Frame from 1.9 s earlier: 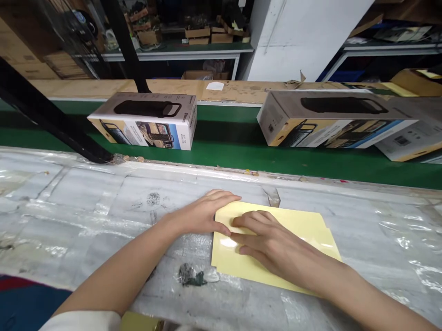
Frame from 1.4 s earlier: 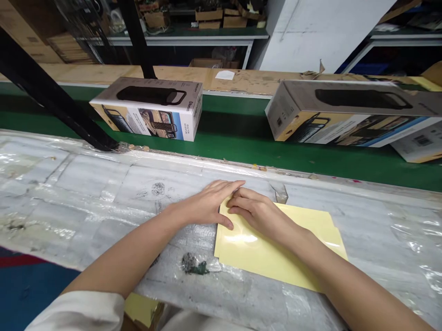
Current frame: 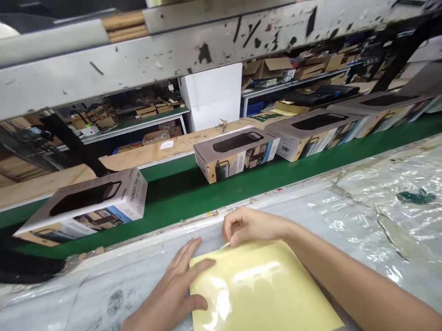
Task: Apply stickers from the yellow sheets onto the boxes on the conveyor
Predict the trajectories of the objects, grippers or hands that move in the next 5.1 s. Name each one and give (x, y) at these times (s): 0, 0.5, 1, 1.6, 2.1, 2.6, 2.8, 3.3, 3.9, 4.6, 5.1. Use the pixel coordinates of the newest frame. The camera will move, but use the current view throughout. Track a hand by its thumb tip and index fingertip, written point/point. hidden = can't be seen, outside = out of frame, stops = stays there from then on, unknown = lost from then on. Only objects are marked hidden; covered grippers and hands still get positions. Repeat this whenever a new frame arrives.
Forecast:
printed speaker box: (236, 154) (236, 154) (236, 154) (236, 154) (236, 154) (236, 154) (236, 154) (236, 154) (236, 154) (217, 156) (214, 157)
clear round sticker: (226, 245) (249, 158) (239, 152) hidden hidden hidden hidden hidden hidden hidden hidden
left hand: (203, 304)/(212, 265) (240, 164)/(237, 144) (232, 159)/(234, 149) (229, 160)/(230, 151) (226, 161)/(228, 152) (223, 162)/(226, 154) (222, 163)/(224, 155) (219, 164)/(222, 156) (216, 166)/(219, 157) (212, 167)/(212, 151) (209, 166)/(208, 156)
right hand: (229, 249)/(232, 242) (255, 163)/(249, 157) (241, 151)/(233, 147) (238, 150)/(236, 147) (237, 148)/(237, 153) (238, 149)/(238, 151) (238, 147)/(238, 147) (229, 155)/(229, 159) (224, 152)/(222, 156) (217, 155)/(216, 148) (228, 163)/(224, 151)

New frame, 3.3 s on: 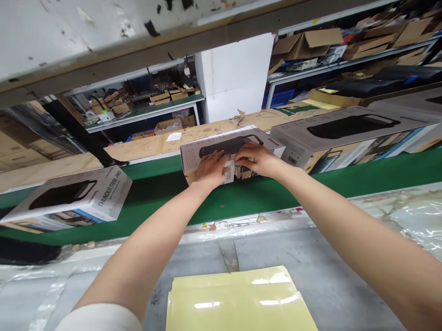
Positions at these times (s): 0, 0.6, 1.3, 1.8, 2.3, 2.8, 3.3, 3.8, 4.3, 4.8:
printed speaker box: (231, 156) (231, 156) (220, 160) (215, 160) (213, 168) (220, 207) (182, 214) stops
left hand: (224, 167)/(227, 157) (219, 169)/(224, 159) (214, 170)/(217, 151) (210, 169)/(212, 156) (194, 177)/(187, 161) (174, 214)/(168, 192) (176, 296)/(188, 292) (175, 294)/(188, 294) (178, 293)/(188, 284) (178, 300)/(190, 304)
right hand: (235, 160)/(235, 163) (229, 155)/(227, 160) (221, 156)/(222, 147) (234, 167)/(231, 152) unknown

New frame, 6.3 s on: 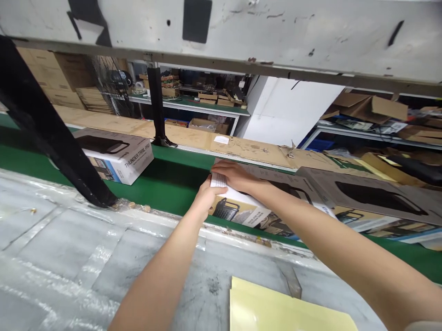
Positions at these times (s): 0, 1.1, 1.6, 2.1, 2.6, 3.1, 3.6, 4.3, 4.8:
printed speaker box: (266, 200) (250, 196) (250, 196) (250, 196) (250, 196) (250, 196) (250, 196) (246, 194) (284, 212)
clear round sticker: hidden hidden hidden hidden (258, 157) (239, 157) (236, 159) hidden hidden
left hand: (228, 189)/(223, 177) (265, 326)/(271, 327) unknown
right hand: (220, 173)/(210, 174) outside unknown

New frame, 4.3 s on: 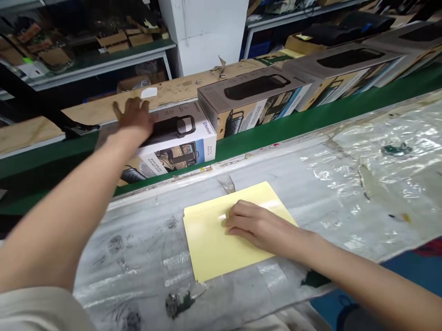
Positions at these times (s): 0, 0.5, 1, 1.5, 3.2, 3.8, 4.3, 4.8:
printed speaker box: (159, 143) (82, 164) stops
clear round sticker: hidden hidden hidden (238, 180) (168, 133) hidden hidden hidden
left hand: (159, 118)/(152, 115) (196, 226)/(197, 216) (196, 225)/(197, 214) (205, 172)/(209, 173) (166, 135)/(170, 135) unknown
right hand: (230, 227)/(226, 228) (211, 213)/(204, 225) (212, 217)/(210, 229) (242, 179)/(244, 175) (156, 117)/(159, 121) unknown

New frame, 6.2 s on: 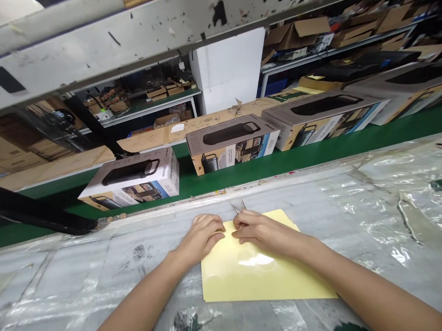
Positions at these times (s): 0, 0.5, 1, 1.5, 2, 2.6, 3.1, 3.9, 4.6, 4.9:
clear round sticker: hidden hidden (257, 221) (226, 148) hidden hidden hidden hidden hidden hidden
clear round sticker: hidden hidden hidden hidden hidden hidden hidden (249, 226) (165, 150) (164, 151)
left hand: (223, 233)/(225, 234) (223, 233)/(227, 233) (223, 236)/(231, 243) (219, 154)/(221, 143) (218, 156)/(217, 144) (215, 159)/(219, 144) (232, 239)/(239, 239) (228, 236)/(238, 233) (172, 156)/(172, 150) (170, 157)/(170, 149)
right hand: (237, 234)/(238, 243) (239, 236)/(235, 241) (256, 221)/(262, 221) (230, 148)/(222, 142) (227, 150)/(218, 138) (226, 152)/(225, 153) (245, 249)/(243, 260) (241, 216)/(254, 223) (163, 150)/(161, 144) (165, 150)/(160, 147)

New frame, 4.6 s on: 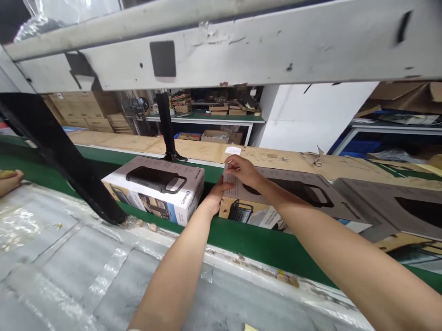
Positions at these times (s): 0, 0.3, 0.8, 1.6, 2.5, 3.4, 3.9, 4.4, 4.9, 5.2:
printed speaker box: (290, 201) (290, 201) (290, 201) hidden (263, 202) (257, 205) (253, 210) (247, 208) (242, 200) (238, 198)
clear round sticker: (227, 173) (222, 171) (213, 175) hidden hidden hidden hidden hidden hidden hidden
clear round sticker: hidden hidden hidden hidden hidden (279, 188) (244, 166) (240, 167) hidden hidden
left hand: (235, 186)/(233, 175) (232, 185)/(231, 173) (226, 182)/(218, 170) unknown
right hand: (225, 172)/(225, 164) (224, 172)/(220, 165) (222, 180)/(209, 176) outside outside (279, 186)/(277, 179) (246, 171)/(248, 164) (247, 176)/(239, 164) (280, 207)/(281, 189) outside

